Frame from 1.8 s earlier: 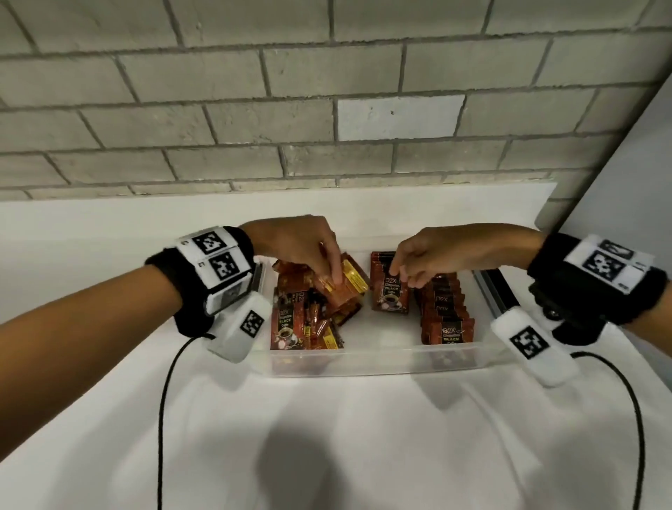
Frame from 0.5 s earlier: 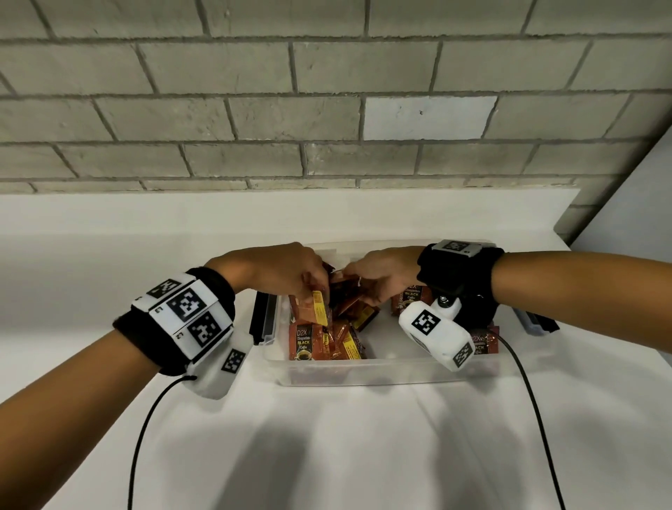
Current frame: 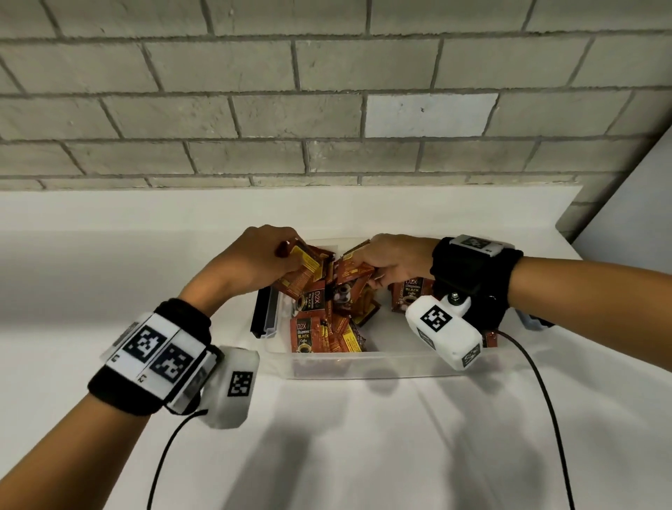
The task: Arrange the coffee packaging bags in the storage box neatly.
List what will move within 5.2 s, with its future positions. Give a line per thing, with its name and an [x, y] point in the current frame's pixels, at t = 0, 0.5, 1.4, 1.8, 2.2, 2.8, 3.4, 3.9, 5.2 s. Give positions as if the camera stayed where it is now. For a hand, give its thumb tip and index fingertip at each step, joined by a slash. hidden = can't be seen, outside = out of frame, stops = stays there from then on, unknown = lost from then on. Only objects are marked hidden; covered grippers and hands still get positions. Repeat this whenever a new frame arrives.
clear plastic storage box: [395, 313] [395, 313] [398, 314] [421, 337] [429, 343] stops
small bunch of red coffee sachets: [326, 276] [352, 272] [346, 302] [380, 314] [414, 353] [401, 344] [418, 343] [441, 347] [447, 335]
left hand: [303, 254]/[303, 256] [315, 257]/[335, 260] [352, 285]/[351, 273] [387, 298]/[381, 287] [433, 354]/[417, 302] [400, 321]/[404, 313] [424, 348]/[414, 319] [423, 333]/[422, 318] [414, 348]/[409, 312]
right hand: [355, 271]/[354, 268] [372, 256]/[373, 254] [402, 367]/[411, 367] [421, 401]/[419, 397] [454, 341]/[437, 316] [470, 308]/[473, 297] [461, 353]/[456, 336] [461, 365]/[446, 320] [499, 342]/[476, 309]

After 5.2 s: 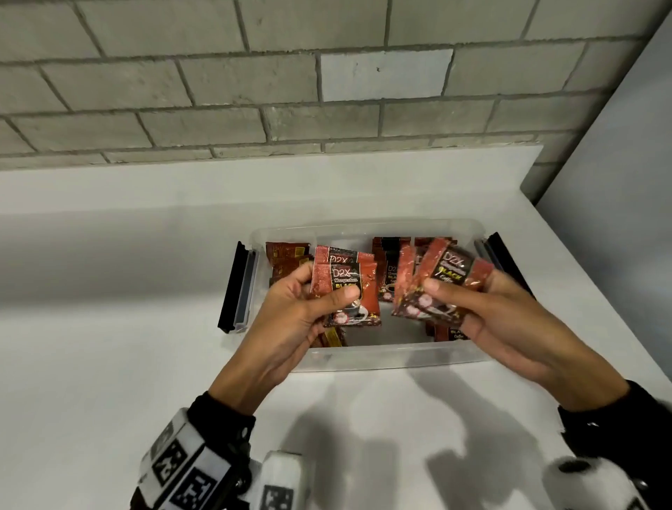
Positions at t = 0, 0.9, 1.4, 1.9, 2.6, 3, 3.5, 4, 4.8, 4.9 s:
small bunch of red coffee sachets: [386, 285] [388, 254] [394, 218] [399, 314] [395, 289] [397, 295] [397, 293] [399, 303] [392, 303] [392, 303]
large bunch of red coffee sachets: hidden hidden [335, 270] [335, 270] [335, 270] [335, 270] [335, 270] [323, 273] [307, 276] [301, 277]
left hand: [355, 298]/[354, 267] [393, 263]/[384, 237] [410, 249]/[407, 227] [395, 321]/[395, 331] [377, 330]/[396, 305] [378, 332]/[401, 308] [386, 335]/[404, 307] [381, 312]/[395, 302] [278, 278]/[308, 273] [271, 274]/[301, 266]
right hand: [430, 286]/[416, 259] [396, 258]/[400, 195] [386, 232]/[381, 210] [401, 322]/[395, 299] [402, 296]/[385, 255] [415, 283]/[403, 262] [417, 286]/[410, 259] [409, 255]/[404, 236] [326, 286]/[328, 280] [324, 289]/[328, 283]

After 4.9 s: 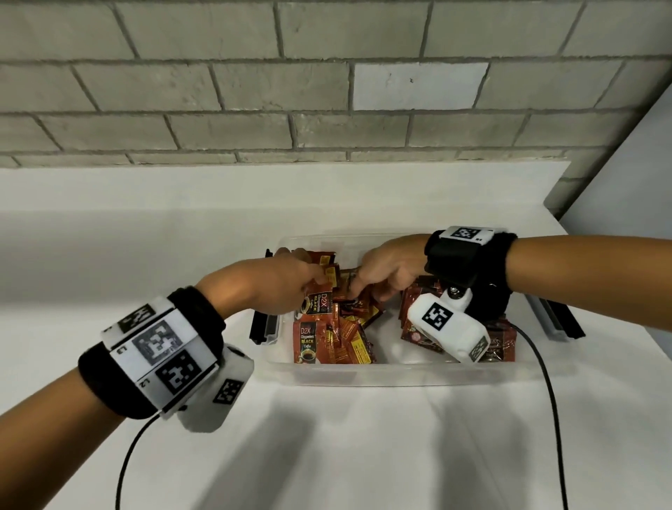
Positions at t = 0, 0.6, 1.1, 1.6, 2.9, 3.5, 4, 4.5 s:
large bunch of red coffee sachets: [352, 293] [343, 288] [364, 290] [412, 253] [568, 382] [527, 367] [534, 363] [504, 343]
left hand: [303, 284]/[331, 276] [305, 268]/[315, 258] [342, 297]/[329, 277] [333, 241]/[322, 231] [469, 339]/[467, 291] [439, 331]/[431, 266] [441, 337]/[431, 278] [435, 314]/[419, 266]
right hand: [351, 301]/[355, 294] [349, 287]/[346, 287] [363, 275]/[362, 267] [407, 230]/[400, 220] [454, 292]/[439, 259] [480, 290]/[467, 262] [504, 266]/[494, 261] [477, 278]/[460, 266]

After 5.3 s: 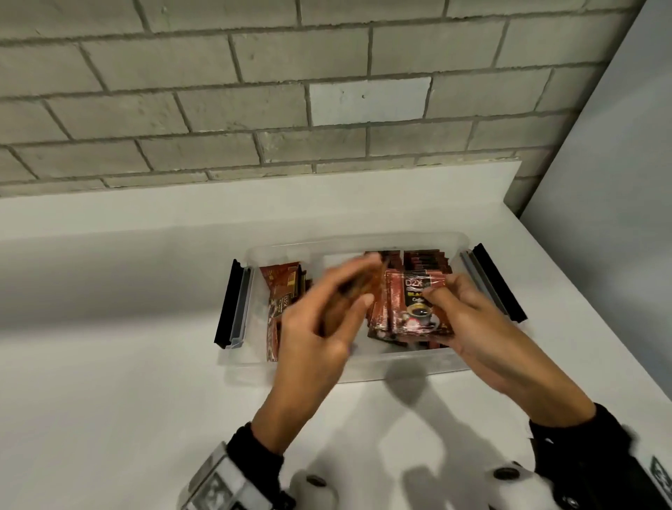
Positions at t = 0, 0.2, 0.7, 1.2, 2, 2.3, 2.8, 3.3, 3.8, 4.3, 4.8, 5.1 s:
large bunch of red coffee sachets: [397, 304] [396, 318] [397, 296] [369, 323] [366, 293] [374, 293] [371, 299] [356, 303] [384, 294] [380, 309] [383, 315] [384, 290]
left hand: [373, 302]/[379, 259] [390, 329]/[423, 304] [368, 309]/[370, 271] [376, 321]/[368, 292] [380, 294]/[368, 271] [346, 276]/[351, 266] [357, 284]/[326, 264] [350, 283]/[354, 261] [379, 300]/[360, 251] [367, 305]/[370, 289] [387, 318]/[381, 295] [375, 299]/[365, 272]
right hand: [424, 284]/[414, 280] [425, 266]/[405, 265] [414, 274]/[410, 253] [387, 301]/[387, 288] [401, 274]/[390, 270] [420, 261]/[408, 255] [395, 294]/[396, 266] [366, 347]/[359, 330] [428, 277]/[411, 253] [413, 289]/[401, 277] [413, 294]/[395, 274] [414, 276]/[405, 264]

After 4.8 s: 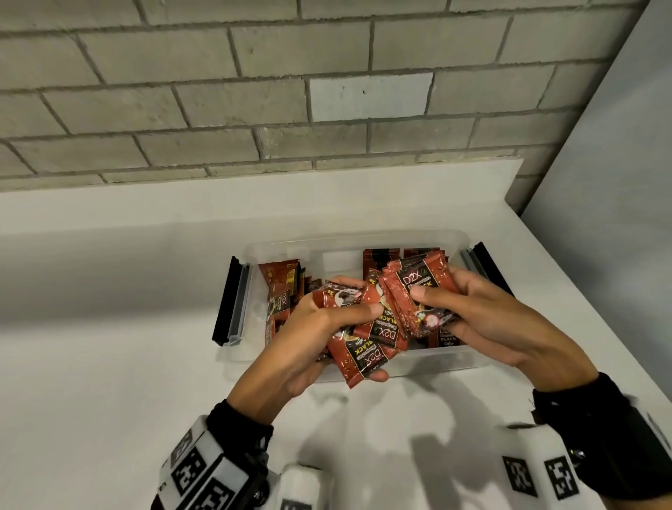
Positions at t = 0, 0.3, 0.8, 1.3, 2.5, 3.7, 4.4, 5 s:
large bunch of red coffee sachets: [382, 313] [383, 289] [386, 298] [386, 292] [377, 294] [382, 235] [375, 202] [382, 275]
left hand: [386, 317]/[380, 294] [374, 298]/[364, 270] [379, 301]/[373, 284] [350, 285]/[342, 271] [360, 292]/[341, 260] [399, 263]/[379, 219] [394, 226]/[385, 180] [398, 306]/[376, 260]
right hand: [413, 293]/[394, 272] [414, 275]/[405, 262] [415, 277]/[401, 256] [425, 277]/[412, 267] [401, 296]/[386, 284] [380, 239]/[363, 245] [379, 205]/[368, 162] [383, 297]/[363, 249]

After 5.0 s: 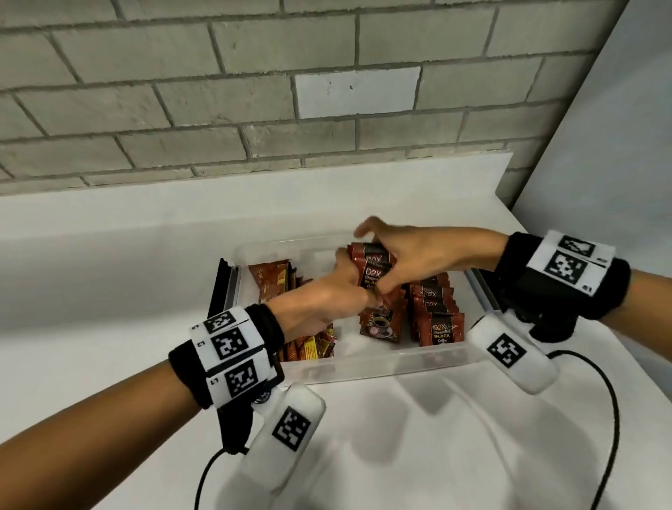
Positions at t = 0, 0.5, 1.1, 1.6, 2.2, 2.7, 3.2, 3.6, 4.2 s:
large bunch of red coffee sachets: [374, 273] [379, 334] [377, 332] [377, 334] [378, 331] [380, 333] [386, 331] stops
left hand: [390, 305]/[367, 258] [354, 349]/[359, 336] [355, 360]/[375, 352] [347, 353]/[367, 339] [342, 349]/[373, 334] [349, 351]/[375, 342] [353, 331]/[377, 305] [356, 341]/[381, 327] [356, 342]/[386, 326]
right hand: [375, 296]/[354, 247] [385, 353]/[373, 309] [383, 354]/[375, 300] [395, 360]/[365, 305] [395, 349]/[383, 343] [391, 361]/[373, 316] [396, 337]/[380, 293] [401, 308]/[386, 273] [411, 282]/[396, 274]

